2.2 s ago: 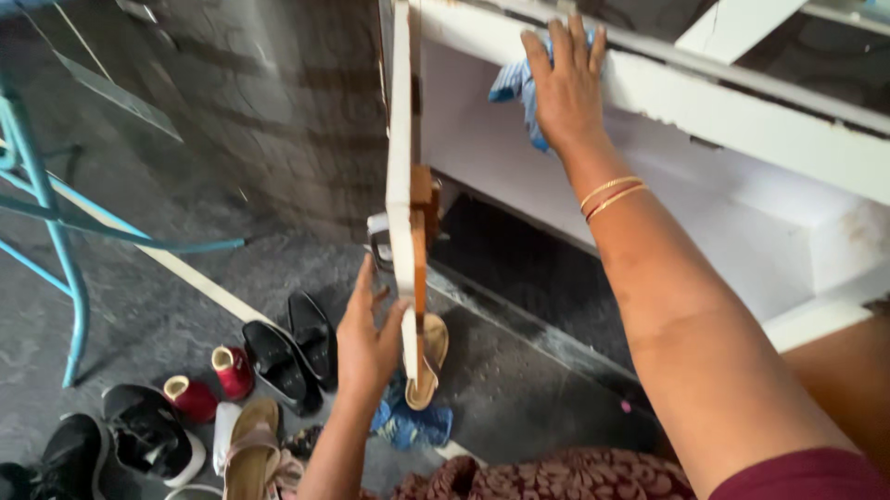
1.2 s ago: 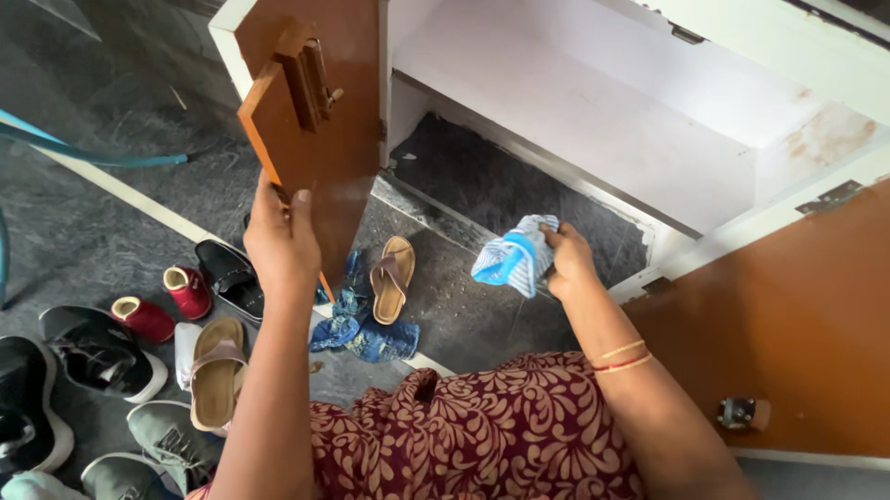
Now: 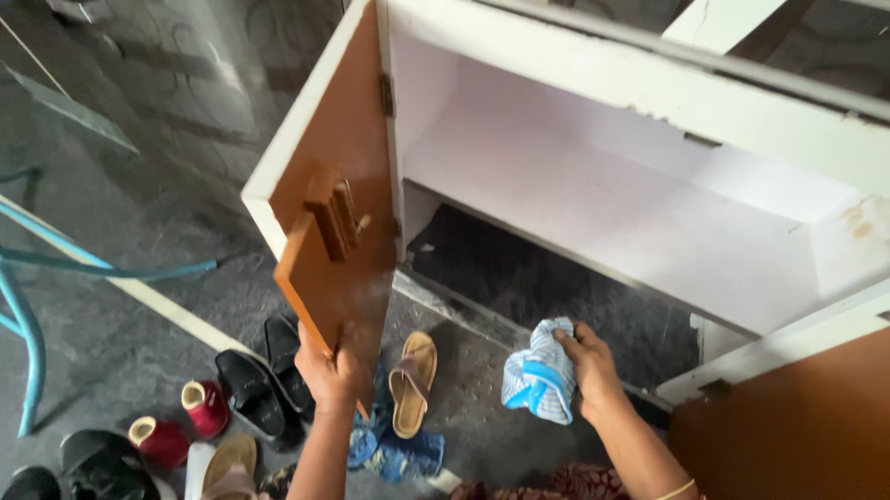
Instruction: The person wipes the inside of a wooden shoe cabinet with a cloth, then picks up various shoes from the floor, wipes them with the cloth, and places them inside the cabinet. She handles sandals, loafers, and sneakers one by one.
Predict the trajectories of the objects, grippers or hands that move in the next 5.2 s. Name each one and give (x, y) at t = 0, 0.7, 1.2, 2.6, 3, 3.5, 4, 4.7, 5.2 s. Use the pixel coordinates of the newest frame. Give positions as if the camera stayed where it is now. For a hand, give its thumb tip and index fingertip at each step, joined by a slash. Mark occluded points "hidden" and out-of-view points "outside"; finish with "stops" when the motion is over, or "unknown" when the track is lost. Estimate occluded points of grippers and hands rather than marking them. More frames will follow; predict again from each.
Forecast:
blue and white striped cloth: (540, 372) (532, 368) (535, 376) (535, 368) (469, 393) outside (453, 405) (505, 393) (571, 388)
brown cabinet door with latch: (337, 215) (354, 207) (343, 193) (329, 239) (339, 237) (323, 290) stops
left hand: (344, 325)/(328, 312) (380, 322)/(340, 297) (365, 310)/(330, 286) (346, 351)/(277, 326) (360, 399)/(347, 411) (299, 430)/(322, 399) (439, 409)/(444, 391) (392, 487)/(378, 458) (435, 434)/(394, 415)
right hand: (558, 331)/(552, 329) (547, 327)/(540, 328) (549, 337)/(541, 335) (551, 331)/(549, 323) (481, 349)/(477, 341) outside/(327, 476) (466, 402)/(460, 389) (509, 376)/(511, 349) (585, 380)/(578, 344)

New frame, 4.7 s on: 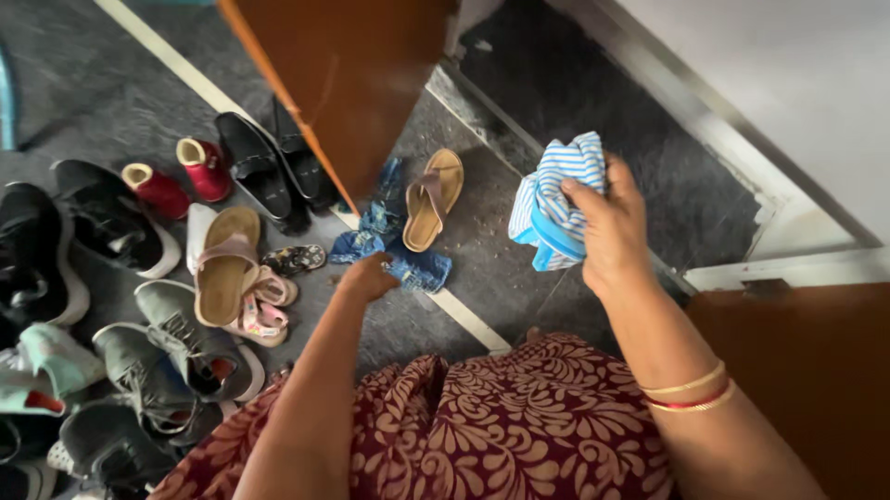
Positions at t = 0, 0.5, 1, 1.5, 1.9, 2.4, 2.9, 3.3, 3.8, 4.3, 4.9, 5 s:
blue and white striped cloth: (556, 201) (646, 209) (602, 192) (508, 173) (537, 91) (391, 202) (427, 212) (549, 122) (487, 253) (479, 268) (582, 194) (624, 180)
tan sandal with pink strap: (432, 199) (452, 172) (510, 135) (494, 266) (464, 195) (342, 144) (448, 193) (482, 149) (449, 107) (562, 148) (856, 55) outside
left hand: (397, 283)/(388, 255) (448, 249)/(410, 221) (471, 232)/(434, 192) (446, 269)/(425, 225) (426, 230)/(387, 179) (355, 214)/(337, 157) (383, 208)/(384, 169) (423, 171)/(431, 168) (400, 153)/(414, 140) (476, 212)/(454, 171) (474, 219)/(459, 206) (471, 219)/(456, 203)
right hand: (569, 182)/(580, 152) (672, 201)/(678, 159) (610, 171)/(627, 145) (513, 156)/(551, 117) (514, 155)/(520, 95) (419, 218)/(400, 178) (460, 205)/(429, 175) (547, 129)/(574, 91) (477, 219)/(478, 207) (497, 214)/(497, 210) (643, 154)/(638, 154) (691, 143)/(687, 145)

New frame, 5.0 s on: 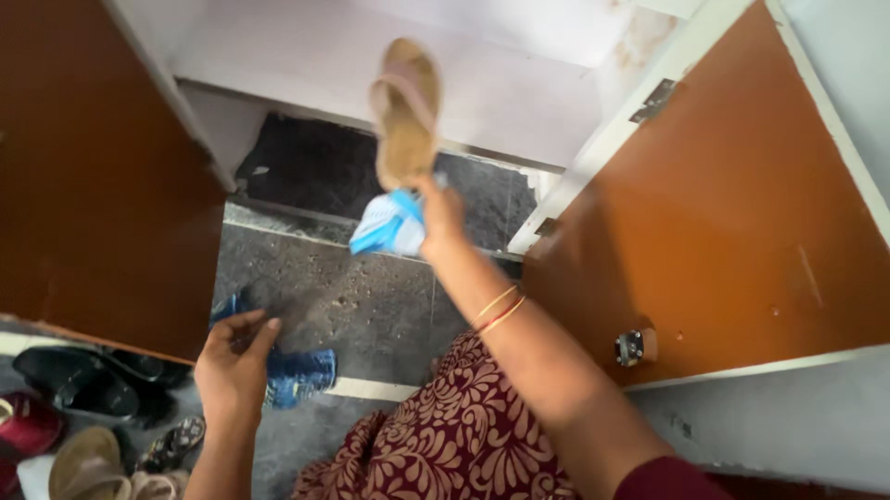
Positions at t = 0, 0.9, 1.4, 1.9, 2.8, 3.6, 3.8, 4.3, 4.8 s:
blue and white striped cloth: (389, 225) (518, 152) (547, 169) (451, 193) (237, 435) (260, 330) (320, 303) (441, 235) (428, 244)
brown cabinet door with latch: (97, 187) (97, 187) (97, 187) (79, 263) (67, 208) stops
tan sandal with pink strap: (406, 114) (564, 99) (566, 77) hidden hidden hidden (579, 89) stops
tan sandal with pink strap: (89, 467) (89, 467) (89, 467) (89, 467) (38, 464) (176, 392) (227, 296) (445, 133) (620, 58)
left hand: (275, 321)/(259, 315) (268, 332)/(252, 319) (270, 345)/(256, 326) (174, 365)/(177, 363) (86, 489)/(69, 484) (174, 387)/(168, 355) (197, 294)/(188, 275) (416, 192)/(409, 202) (600, 87)/(579, 80)
right hand: (413, 180)/(414, 181) (523, 134)/(531, 125) (557, 125)/(561, 121) (429, 184)/(436, 157) (233, 421)/(219, 398) (231, 321)/(238, 298) (303, 276)/(302, 263) (455, 179)/(447, 182) (416, 246)/(415, 232)

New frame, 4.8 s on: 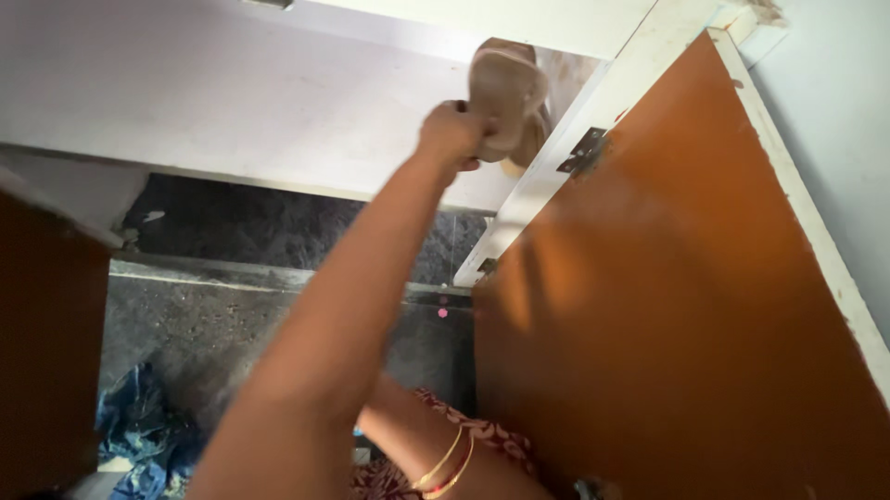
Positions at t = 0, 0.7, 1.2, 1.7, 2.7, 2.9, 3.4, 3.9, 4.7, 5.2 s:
blue and white striped cloth: (296, 349) (287, 358) (268, 345) (233, 475) (233, 464) (220, 472) outside (118, 406) (226, 382) (162, 310)
tan sandal with pink strap: (503, 94) (517, 106) (483, 119) stops
black leather loafer: outside outside outside outside outside outside outside (45, 384) (164, 311) (154, 419)
left hand: (492, 123)/(472, 112) (521, 149)/(498, 138) (358, 252)/(372, 243) outside outside outside outside outside (142, 472)/(106, 422) (147, 496)/(60, 459)
right hand: (284, 352)/(286, 330) (306, 355)/(303, 331) (272, 379)/(265, 350) (228, 479)/(202, 425) (228, 468)/(209, 414) (211, 478)/(198, 420) outside/(36, 450) (123, 418)/(126, 367) (188, 317)/(193, 281) (165, 338)/(141, 299)

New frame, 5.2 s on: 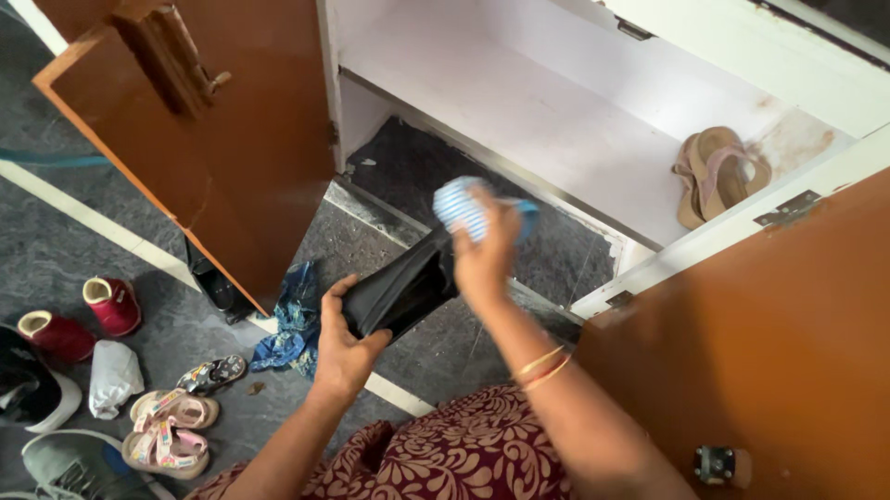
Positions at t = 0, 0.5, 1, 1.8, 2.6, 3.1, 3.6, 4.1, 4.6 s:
blue and white striped cloth: (470, 208) (425, 223) (420, 235) (398, 266) (431, 217) (375, 305) (440, 379) (452, 385) (473, 275)
black leather loafer: (403, 285) (366, 272) (377, 294) (395, 239) (376, 206) (290, 181) (384, 218) (644, 165) (677, 167)
left hand: (382, 333)/(349, 278) (356, 314)/(306, 252) (355, 324)/(331, 264) (361, 306)/(316, 263) (332, 294)/(372, 295) (299, 281)/(343, 281) (336, 271)/(344, 264) (612, 182)/(587, 186) (666, 193)/(643, 173)
right hand: (455, 229)/(469, 194) (427, 249)/(425, 219) (416, 263)/(413, 232) (420, 279)/(418, 246) (445, 242)/(455, 206) (384, 317)/(377, 288) (434, 349)/(431, 351) (425, 321)/(423, 301) (473, 289)/(484, 287)

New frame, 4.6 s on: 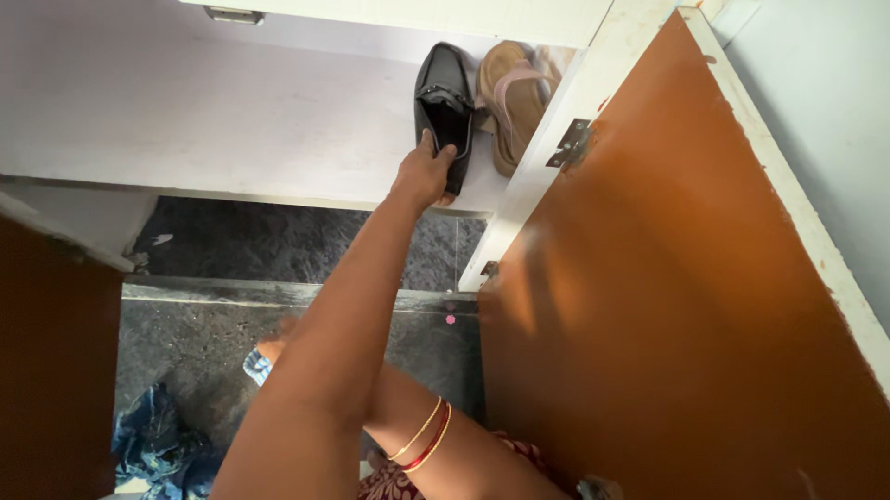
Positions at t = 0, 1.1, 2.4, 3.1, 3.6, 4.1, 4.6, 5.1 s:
blue and white striped cloth: (259, 365) outside outside (194, 346) (183, 286) (145, 333) (100, 349) (126, 309)
black leather loafer: (444, 118) (406, 152) stops
black leather loafer: outside outside outside (53, 449) (112, 434) (74, 446) (57, 454) (61, 465)
left hand: (451, 148)/(427, 131) outside outside outside (139, 476)/(77, 443) (102, 499)/(38, 455) outside/(13, 472) outside/(11, 480)
right hand: (267, 383)/(282, 370) outside (153, 487)/(145, 457) (143, 372)/(160, 322) (168, 316)/(180, 272) (148, 355)/(128, 318) (112, 373)/(77, 344) (146, 341)/(113, 297)

